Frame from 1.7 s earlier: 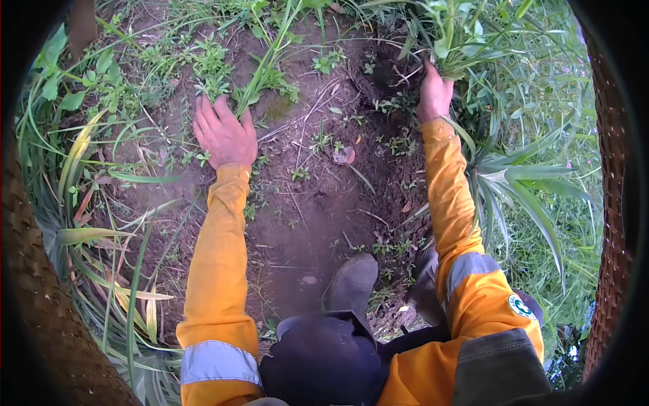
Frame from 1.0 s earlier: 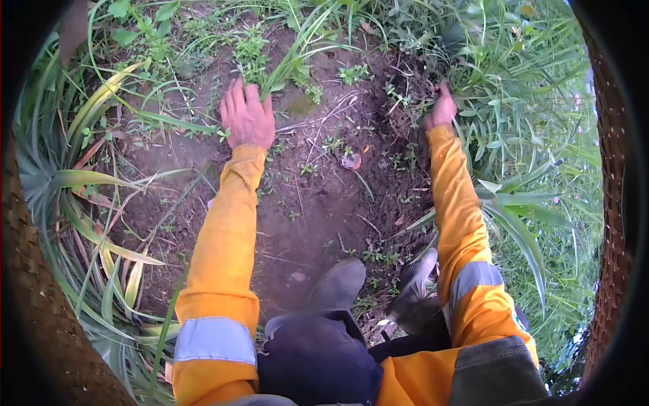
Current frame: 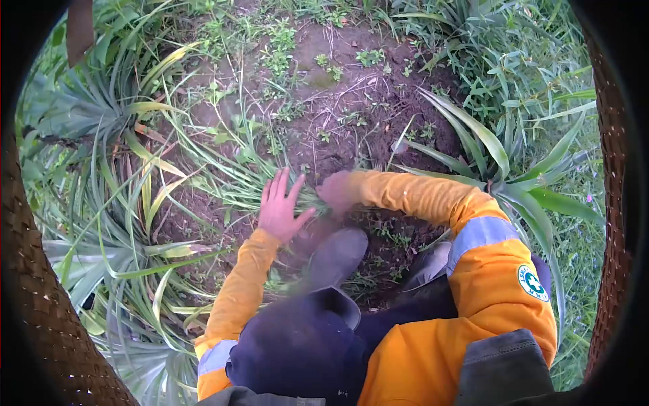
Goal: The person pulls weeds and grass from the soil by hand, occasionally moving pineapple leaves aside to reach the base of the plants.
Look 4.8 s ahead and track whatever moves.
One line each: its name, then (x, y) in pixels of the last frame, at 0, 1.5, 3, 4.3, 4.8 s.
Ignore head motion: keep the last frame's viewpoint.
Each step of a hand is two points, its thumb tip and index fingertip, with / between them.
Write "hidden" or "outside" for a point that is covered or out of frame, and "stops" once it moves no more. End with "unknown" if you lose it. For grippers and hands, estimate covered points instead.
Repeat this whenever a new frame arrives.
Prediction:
bunch of narrow-leaved weeds and grass: (492, 81) (492, 81) (492, 81) (501, 78) (506, 83)
left hand: (309, 209)/(301, 176) (356, 124)/(348, 124) (373, 165)/(361, 169) (369, 163)/(360, 166) unknown
right hand: (336, 217)/(329, 199) (385, 138)/(389, 139) (450, 111)/(462, 119) (495, 98)/(498, 104) (487, 106)/(492, 110)

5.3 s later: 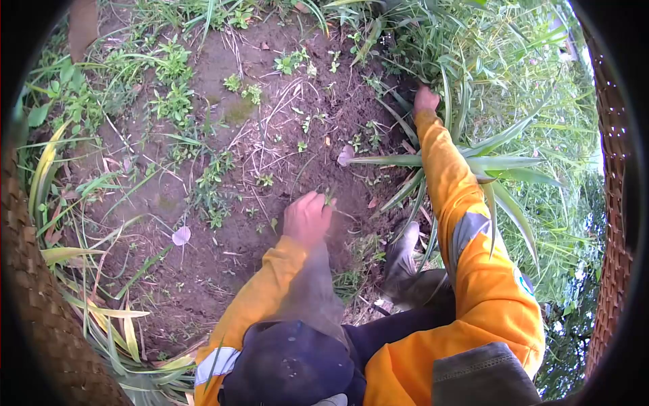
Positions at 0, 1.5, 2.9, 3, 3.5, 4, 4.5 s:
bunch of narrow-leaved weeds and grass: (434, 51) (205, 146) (211, 189) stops
long-stemmed broadleaf weed: hidden hidden (396, 24) (396, 24) (415, 19) (431, 29) (410, 27)
left hand: (333, 201)/(320, 208) (313, 186)/(298, 150) (322, 235)/(323, 223) (316, 237)/(316, 227) (307, 224)/(309, 217) (305, 215)/(308, 208) (303, 214)/(307, 206)
right hand: (422, 80)/(422, 80) (294, 200)/(286, 194) (373, 57)/(396, 57) (382, 52)/(405, 54) (409, 38)/(410, 50) (411, 52)/(418, 54) (400, 54)/(410, 54)

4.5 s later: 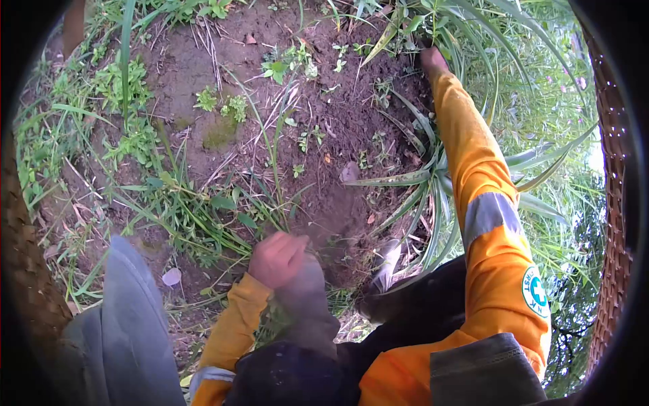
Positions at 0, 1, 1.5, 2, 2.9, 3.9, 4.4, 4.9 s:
long-stemmed broadleaf weed: (431, 18) outside (410, 5) (423, 6) (382, 4) (280, 102) (260, 129) (246, 136)
left hand: (301, 247)/(304, 238) (280, 296)/(261, 277) (288, 316)/(276, 303) (287, 295)/(279, 286) (249, 300)/(227, 295) stops
right hand: (413, 45)/(423, 45) (402, 53)/(405, 43) (416, 70)/(418, 61) (397, 67)/(401, 77) (377, 68)/(382, 67) (367, 145)/(376, 126) (354, 166)/(360, 146) (347, 192)/(345, 177)

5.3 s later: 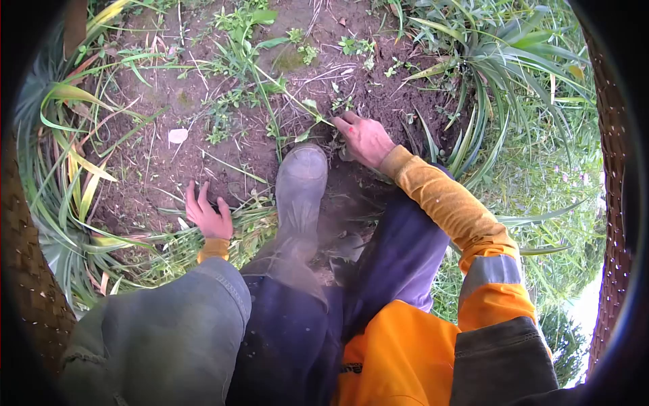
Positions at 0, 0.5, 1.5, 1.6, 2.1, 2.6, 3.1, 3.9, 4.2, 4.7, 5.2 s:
long-stemmed broadleaf weed: (274, 83) (214, 137) (171, 243) (171, 243) hidden hidden hidden hidden hidden hidden hidden
left hand: (220, 197)/(203, 180) (250, 204)/(251, 185) (271, 162)/(266, 164) (254, 158)/(249, 164) (261, 165)/(256, 155) (285, 172)/(281, 165) (310, 201)/(309, 190) (274, 141)/(264, 126) (275, 124)/(272, 122) (273, 136)/(260, 130) (314, 128)/(292, 119)
right hand: (347, 141)/(335, 124) (339, 188)/(333, 178) (279, 140)/(277, 131) (254, 133)/(256, 125) (242, 185)/(244, 177) (272, 185)/(275, 167) (269, 202)/(276, 182) (321, 122)/(323, 111) (315, 118)/(319, 115) (296, 128)/(291, 117) (295, 140)/(293, 130)

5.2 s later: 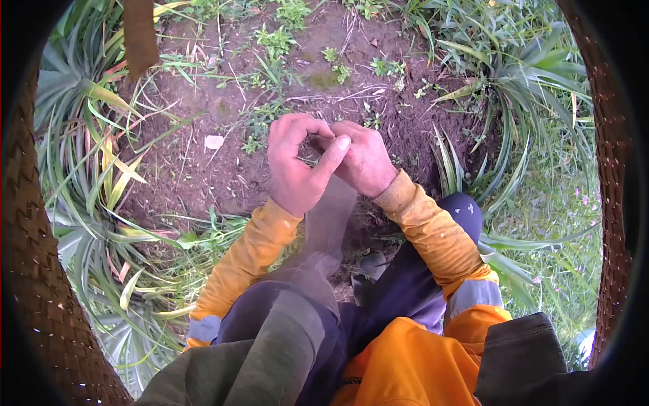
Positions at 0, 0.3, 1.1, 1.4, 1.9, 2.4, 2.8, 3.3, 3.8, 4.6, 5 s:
small grass tuft: (272, 75) (272, 75) (272, 75) (272, 75) (280, 79) (297, 89) (289, 98) (294, 128) (267, 195) hidden hidden
small-leaved weed clump: (265, 114) (265, 114) (265, 114) (265, 114) (258, 115) (254, 124) (264, 218) hidden hidden hidden hidden
thin weed sprig: hidden hidden hidden hidden hidden (256, 82) (256, 82) (256, 82) (256, 82) (237, 103) hidden
left hand: (346, 146)/(326, 136) (336, 143)/(319, 138) (262, 136)/(243, 111) (256, 120)/(248, 114) (259, 123)/(248, 120) (263, 131)/(252, 128) (271, 214)/(260, 208) (251, 124)/(240, 129) (261, 94)/(239, 79) (246, 97)/(233, 91) (245, 30)/(249, 17)
right hand: (327, 156)/(326, 147) (329, 156)/(327, 148) (306, 133)/(296, 107) (289, 113)/(276, 88) (276, 88)/(277, 87) (304, 105)/(307, 109) (264, 106)/(269, 122) (270, 143)/(282, 152) (270, 206)/(274, 196) (276, 76)/(270, 69) (270, 140)/(264, 132)

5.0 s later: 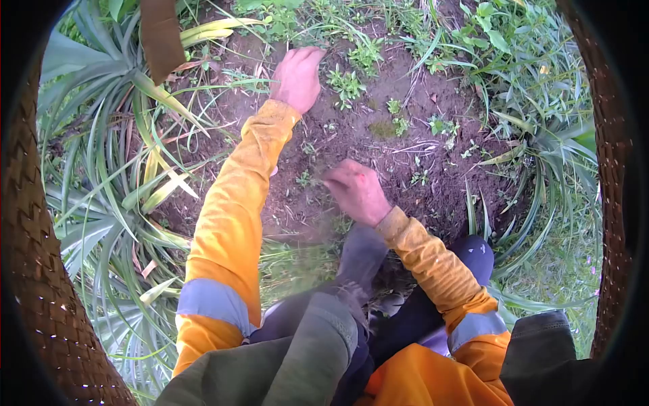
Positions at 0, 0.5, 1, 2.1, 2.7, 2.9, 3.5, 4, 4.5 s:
bushy light green weed: (346, 86) (345, 87) (344, 88) (343, 207) hidden hidden hidden hidden hidden
small broadleaf seedling: (441, 127) (441, 127) (441, 127) (441, 127) (441, 127) (441, 127) (440, 126) (391, 162) hidden
left hand: (317, 66)/(322, 54) (302, 63)/(293, 58) (274, 140)/(258, 140) (311, 238)/(300, 223) (332, 189)/(314, 184) (355, 215)/(347, 203) (388, 117)/(391, 114) (378, 179)/(377, 162) (424, 182)/(431, 169)
right hand: (329, 186)/(324, 177) (328, 76)/(322, 67) (337, 54)/(331, 50) (395, 116)/(396, 113) (398, 135)/(407, 121) (399, 131)/(406, 121) (436, 132)/(448, 124) (385, 164)/(391, 157) (442, 125)/(442, 129)

